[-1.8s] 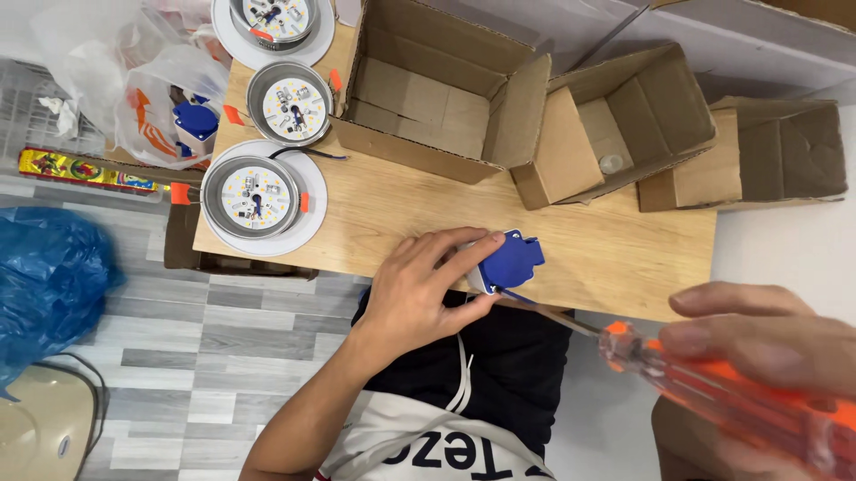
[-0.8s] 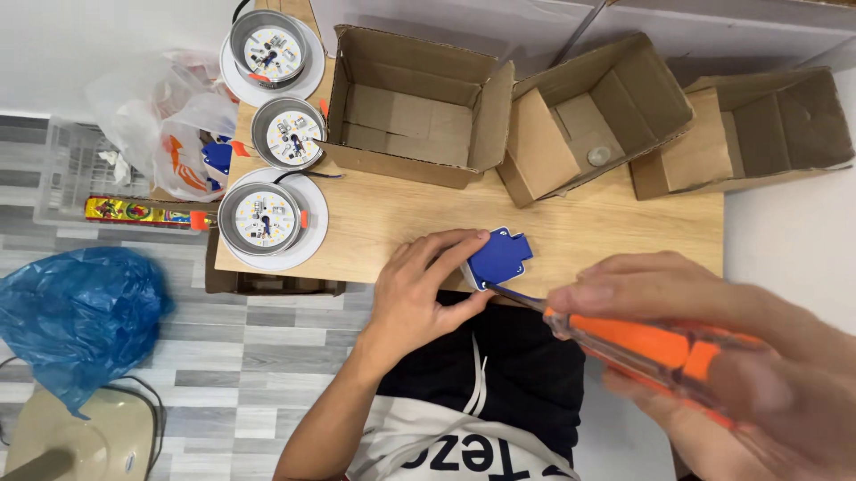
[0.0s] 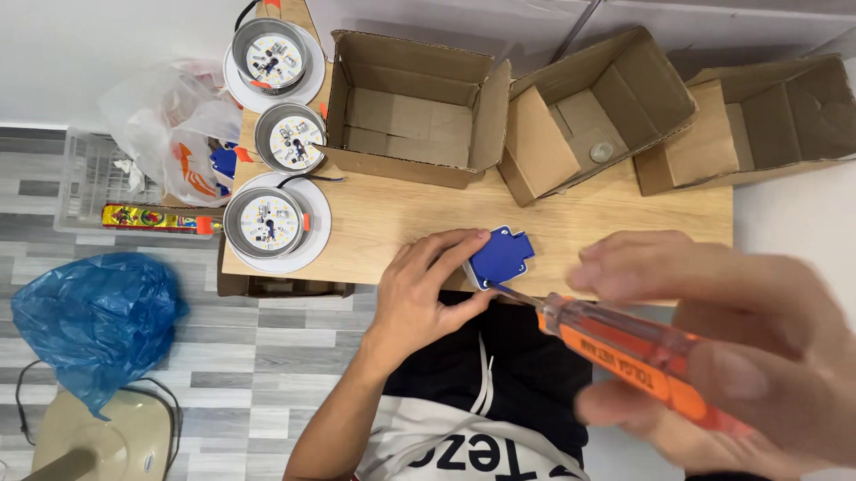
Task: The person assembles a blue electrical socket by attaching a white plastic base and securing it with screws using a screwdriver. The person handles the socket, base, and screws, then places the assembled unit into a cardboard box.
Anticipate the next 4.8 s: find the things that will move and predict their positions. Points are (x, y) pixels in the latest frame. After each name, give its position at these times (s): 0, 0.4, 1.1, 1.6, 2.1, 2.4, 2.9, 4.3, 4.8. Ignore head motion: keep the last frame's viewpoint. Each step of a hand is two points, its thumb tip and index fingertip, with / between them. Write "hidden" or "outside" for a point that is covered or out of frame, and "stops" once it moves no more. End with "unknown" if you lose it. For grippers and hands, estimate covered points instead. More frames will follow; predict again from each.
orange-handled screwdriver: (609, 341) (612, 341) (608, 335) (595, 354) (602, 337) (595, 345) (596, 347) (618, 349) (567, 314)
right hand: (625, 383)/(642, 347) (653, 378)/(618, 296) (594, 374)/(596, 277) (628, 407)/(581, 319) (662, 384)/(601, 315) (655, 372)/(553, 304) (660, 382)/(559, 316) (645, 360)/(590, 302) (614, 383)/(564, 317)

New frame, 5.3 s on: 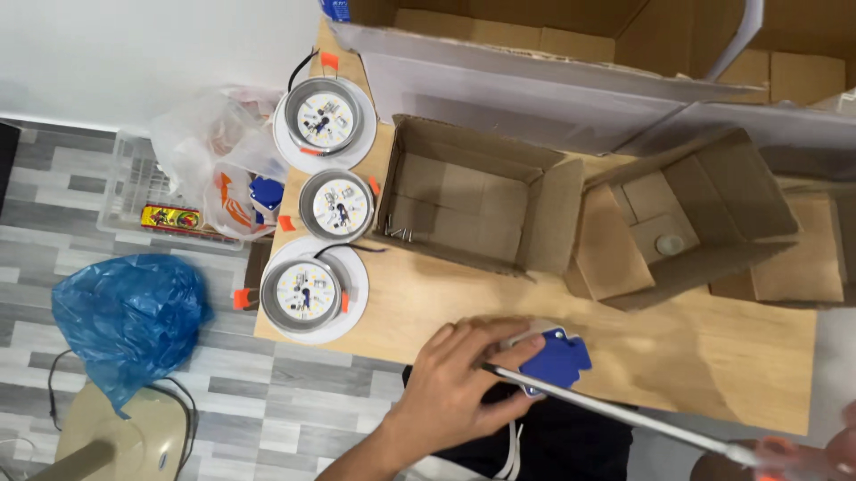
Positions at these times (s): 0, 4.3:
blue socket with white base: (552, 361) (573, 332)
left hand: (538, 383)/(539, 341) (561, 343)/(549, 303)

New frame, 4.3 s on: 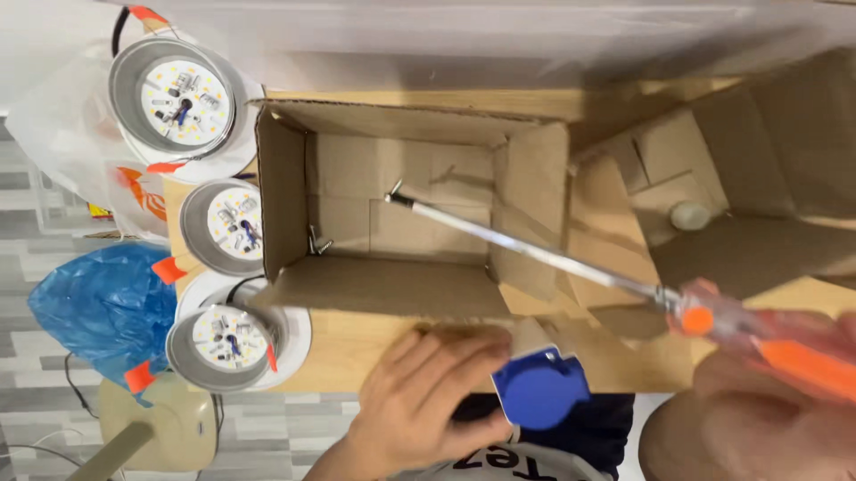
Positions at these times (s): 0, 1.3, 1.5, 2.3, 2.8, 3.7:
blue socket with white base: (539, 383) (530, 406) stops
orange-handled screwdriver: hidden (723, 297) (705, 269) (712, 419) (695, 436) outside
small metal screw: hidden (397, 339) (410, 383) outside outside outside
left hand: (521, 411)/(504, 351) (400, 324)/(405, 332) (391, 334)/(403, 343) outside outside outside

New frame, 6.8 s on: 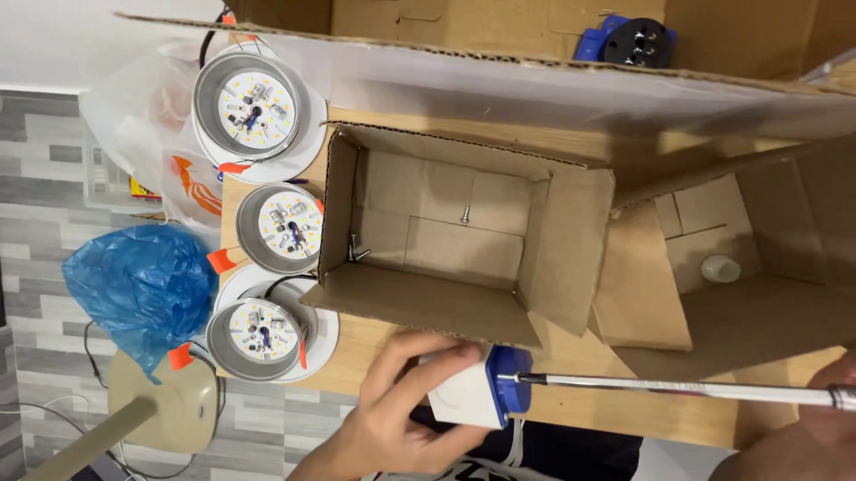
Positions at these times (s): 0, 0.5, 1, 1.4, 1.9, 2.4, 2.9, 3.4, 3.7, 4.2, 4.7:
blue socket with white base: (479, 385) (465, 400) (461, 392) (460, 408) (451, 446) (461, 455) stops
orange-handled screwdriver: hidden (731, 364) (731, 332) (746, 351) (739, 400) (730, 460) (699, 466) (671, 456) (676, 471) (677, 453) (681, 466)
small metal screw: hidden (496, 358) (489, 335) (493, 322) (497, 318) (503, 353) (502, 363) (498, 348) (499, 357) (500, 351) (498, 359)
left hand: (493, 410)/(472, 353) (483, 435)/(457, 378) (471, 433)/(452, 377) (474, 438)/(456, 388) (470, 474)/(464, 433) (468, 473)/(474, 449) (462, 463)/(483, 457) stops

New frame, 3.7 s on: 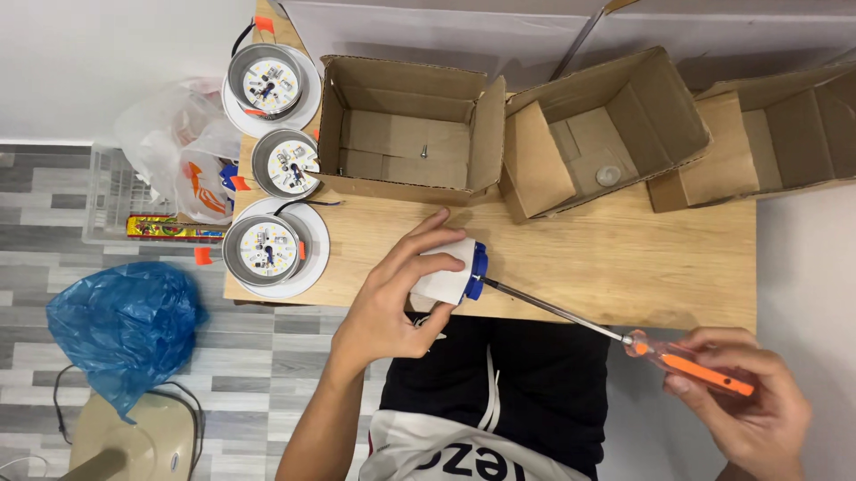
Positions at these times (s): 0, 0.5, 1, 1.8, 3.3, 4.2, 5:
blue socket with white base: (449, 273) (450, 276) (448, 276) (447, 272) (428, 286) stops
orange-handled screwdriver: (623, 339) (626, 334) (628, 338) (615, 348) (547, 367) (535, 383) (534, 386)
small metal screw: (477, 278) (479, 281) (478, 283) (472, 282) (452, 301) (451, 304) (450, 308)
left hand: (447, 292)/(462, 270) (448, 292)/(462, 273) (446, 292)/(461, 273) (480, 301)/(464, 267) (447, 293)/(445, 285) (447, 297)/(444, 291) (445, 304)/(444, 293)
right hand: (677, 381)/(701, 360) (702, 367)/(707, 346) (730, 355)/(707, 346) (657, 400)/(682, 356) (571, 396)/(583, 374) (565, 419)/(552, 385) (563, 412)/(547, 390)

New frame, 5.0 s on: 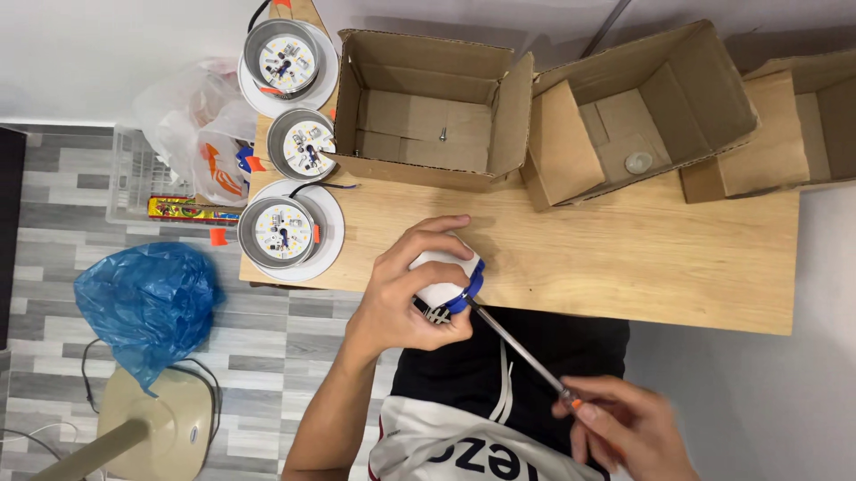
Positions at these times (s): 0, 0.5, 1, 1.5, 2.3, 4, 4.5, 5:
blue socket with white base: (448, 282) (449, 278) (449, 278) (450, 275) (450, 279) (157, 253) (216, 161) (229, 142)
orange-handled screwdriver: (551, 381) (562, 378) (559, 390) (557, 380) (549, 395) hidden hidden (504, 347)
left hand: (464, 295)/(464, 284) (467, 290)/(466, 282) (467, 295)/(466, 285) (465, 293)/(469, 283) (467, 295)/(470, 285) (119, 248)/(126, 234) (190, 139)/(184, 146) (193, 166)/(187, 156)
right hand: (581, 408)/(565, 385) (575, 410)/(584, 380) (583, 412)/(551, 397) (598, 404)/(572, 386) (576, 409)/(538, 425) unknown

